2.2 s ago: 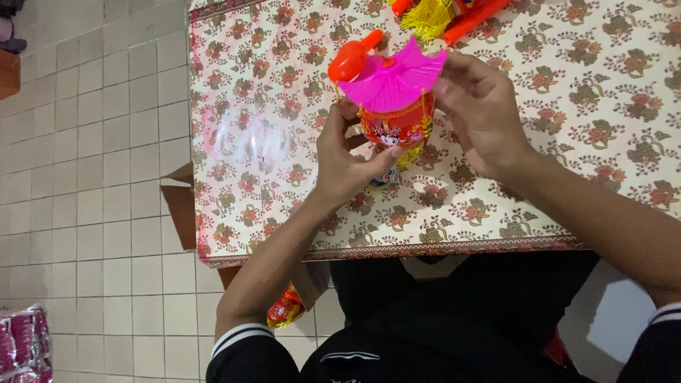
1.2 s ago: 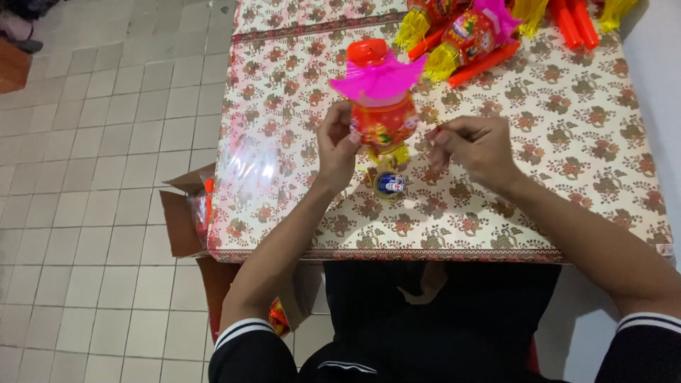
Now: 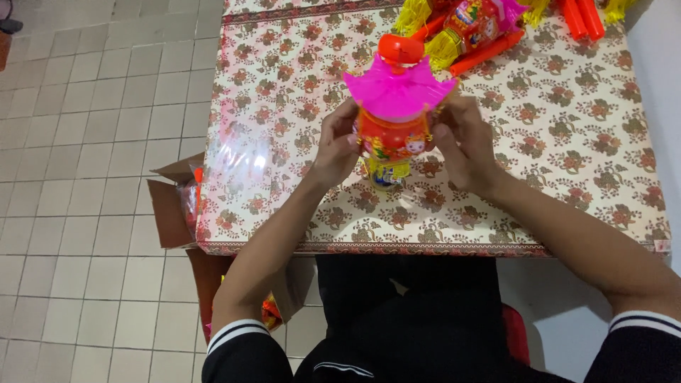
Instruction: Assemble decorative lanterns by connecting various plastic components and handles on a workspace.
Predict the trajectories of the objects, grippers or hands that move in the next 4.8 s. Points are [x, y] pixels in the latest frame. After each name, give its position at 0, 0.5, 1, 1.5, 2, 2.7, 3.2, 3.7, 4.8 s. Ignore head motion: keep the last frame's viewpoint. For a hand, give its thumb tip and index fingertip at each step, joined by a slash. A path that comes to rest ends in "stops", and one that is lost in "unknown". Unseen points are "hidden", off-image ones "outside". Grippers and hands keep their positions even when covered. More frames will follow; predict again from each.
red toy lantern with pink roof and orange handle: [395, 117] [402, 100] [417, 106] [421, 105] [450, 79] [378, 92] [355, 56] [371, 102] [362, 113]
left hand: [362, 137]/[377, 91] [385, 140]/[372, 100] [383, 128]/[381, 124] [386, 128]/[383, 119] [406, 144]/[409, 142] [381, 135]/[363, 89] [353, 101]/[339, 52] [380, 153]/[348, 102] [381, 155]/[348, 111]
right hand: [443, 124]/[433, 119] [435, 151]/[438, 79] [449, 129]/[444, 82] [443, 126]/[449, 90] [468, 114]/[485, 76] [399, 145]/[416, 125] [394, 166]/[388, 158] [413, 149]/[414, 140] [405, 148]/[403, 143]

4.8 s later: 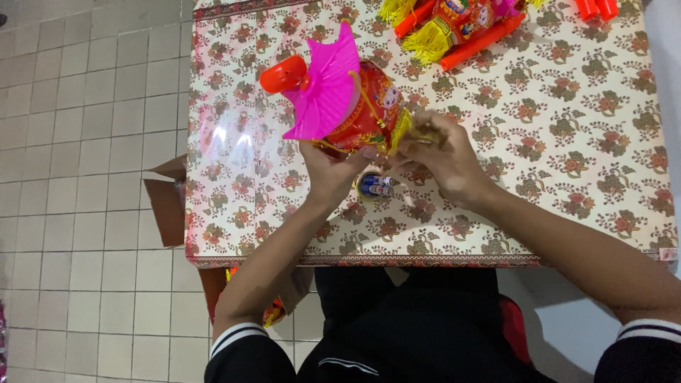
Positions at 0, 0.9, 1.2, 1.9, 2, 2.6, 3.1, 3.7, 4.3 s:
red toy lantern with pink roof and orange handle: [353, 104] [369, 111] [356, 107] [344, 178] [344, 179] [345, 107] [341, 108] [367, 98] [304, 69]
left hand: [376, 152]/[338, 104] [373, 168]/[359, 111] [354, 159]/[347, 97] [324, 153]/[339, 103] [312, 171]/[328, 121] [304, 124]/[329, 91] [297, 127]/[319, 90] [346, 120]/[342, 57] [299, 136]/[238, 52]
right hand: [403, 142]/[401, 135] [392, 152]/[390, 119] [393, 163]/[381, 168] [390, 151]/[397, 101] [396, 155]/[389, 116] [457, 119]/[417, 96] [446, 108]/[415, 110] [429, 97]/[417, 59] [368, 82]/[376, 35]

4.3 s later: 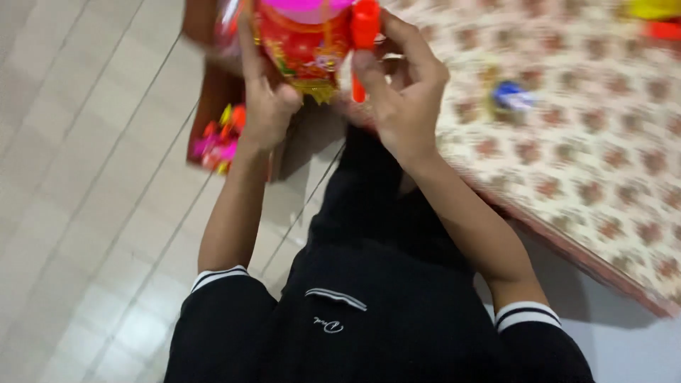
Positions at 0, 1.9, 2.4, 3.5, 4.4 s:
red toy lantern with pink roof and orange handle: [304, 32] [225, 216] hidden hidden hidden
red toy lantern with pink roof and orange handle: [461, 13] [461, 13] [461, 13] [461, 13] [501, 64]
small blue and white battery: [514, 93] [514, 93] [514, 93] [391, 205] [393, 201]
left hand: [293, 100]/[249, 10] [349, 233]/[366, 203] [406, 157]/[389, 163] [410, 119]/[410, 134] [425, 138]/[419, 136]
right hand: [361, 54]/[374, 14] [336, 146]/[326, 103] [450, 133]/[453, 121] [396, 203]/[386, 192] [456, 127]/[469, 123]

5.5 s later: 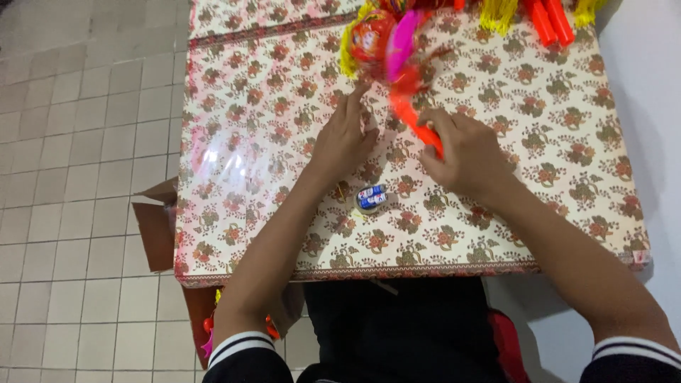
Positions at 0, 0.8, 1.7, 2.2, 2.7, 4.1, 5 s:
red toy lantern with pink roof and orange handle: [381, 43] [362, 83] [333, 85] stops
left hand: [375, 132]/[366, 87] [375, 117]/[354, 71] [386, 130]/[370, 72] [400, 145]/[394, 124] [394, 139]/[392, 133] [393, 142]/[395, 125] [395, 148]/[398, 146]
right hand: [427, 151]/[422, 127] [472, 119]/[463, 102] [442, 110]/[444, 110] [422, 135]/[419, 128] [429, 148]/[426, 151] [419, 144]/[416, 147] [416, 157]/[418, 151]

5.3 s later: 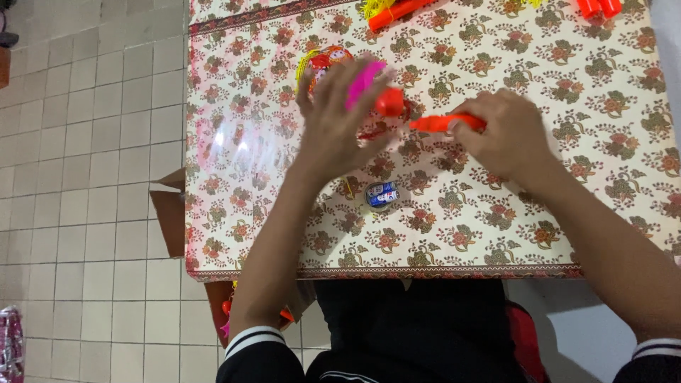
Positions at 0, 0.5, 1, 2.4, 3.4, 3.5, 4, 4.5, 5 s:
red toy lantern with pink roof and orange handle: [338, 72] [329, 79] [322, 116] [335, 111] [360, 111] [362, 114] [385, 114] [384, 138] [384, 137]
left hand: [401, 128]/[389, 74] [347, 104]/[336, 60] [323, 88]/[322, 92] [386, 139]/[397, 120] [398, 128]/[394, 130] [405, 132]/[397, 133] [421, 141]/[415, 133] [390, 196]/[405, 106] [383, 168]/[398, 111]
right hand: [457, 123]/[456, 121] [468, 112]/[477, 98] [433, 135]/[433, 96] [445, 137]/[440, 129] [452, 128]/[440, 127] [447, 134]/[442, 120] [433, 147]/[430, 142] [446, 144]/[438, 143] [429, 144]/[433, 133]

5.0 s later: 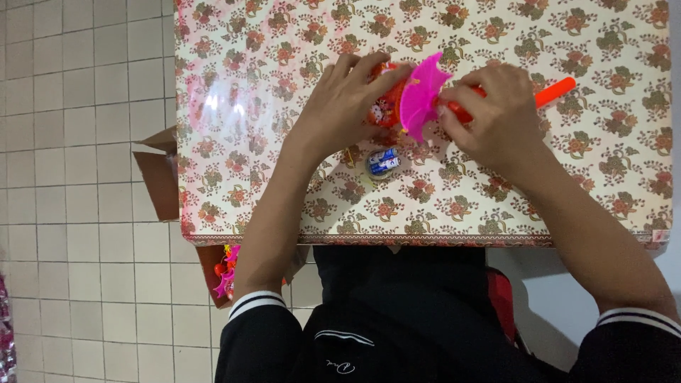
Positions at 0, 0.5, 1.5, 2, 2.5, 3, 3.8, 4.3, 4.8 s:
red toy lantern with pink roof and orange handle: [392, 98] [409, 74] [409, 62] [409, 67] [399, 68] [413, 81] [373, 135] [364, 75] [343, 88]
left hand: [387, 133]/[410, 67] [402, 93]/[397, 47] [399, 106]/[385, 57] [418, 124]/[387, 69] [393, 111]/[380, 66] [384, 117]/[395, 64] [323, 124]/[343, 109] [318, 66]/[333, 84] [304, 94]/[318, 59]
right hand: [441, 107]/[446, 95] [436, 139]/[450, 130] [431, 123]/[441, 121] [431, 135]/[456, 98] [414, 154]/[414, 137] [429, 133]/[441, 113] [423, 110]/[428, 77] [493, 82]/[444, 77] [419, 87]/[419, 46]

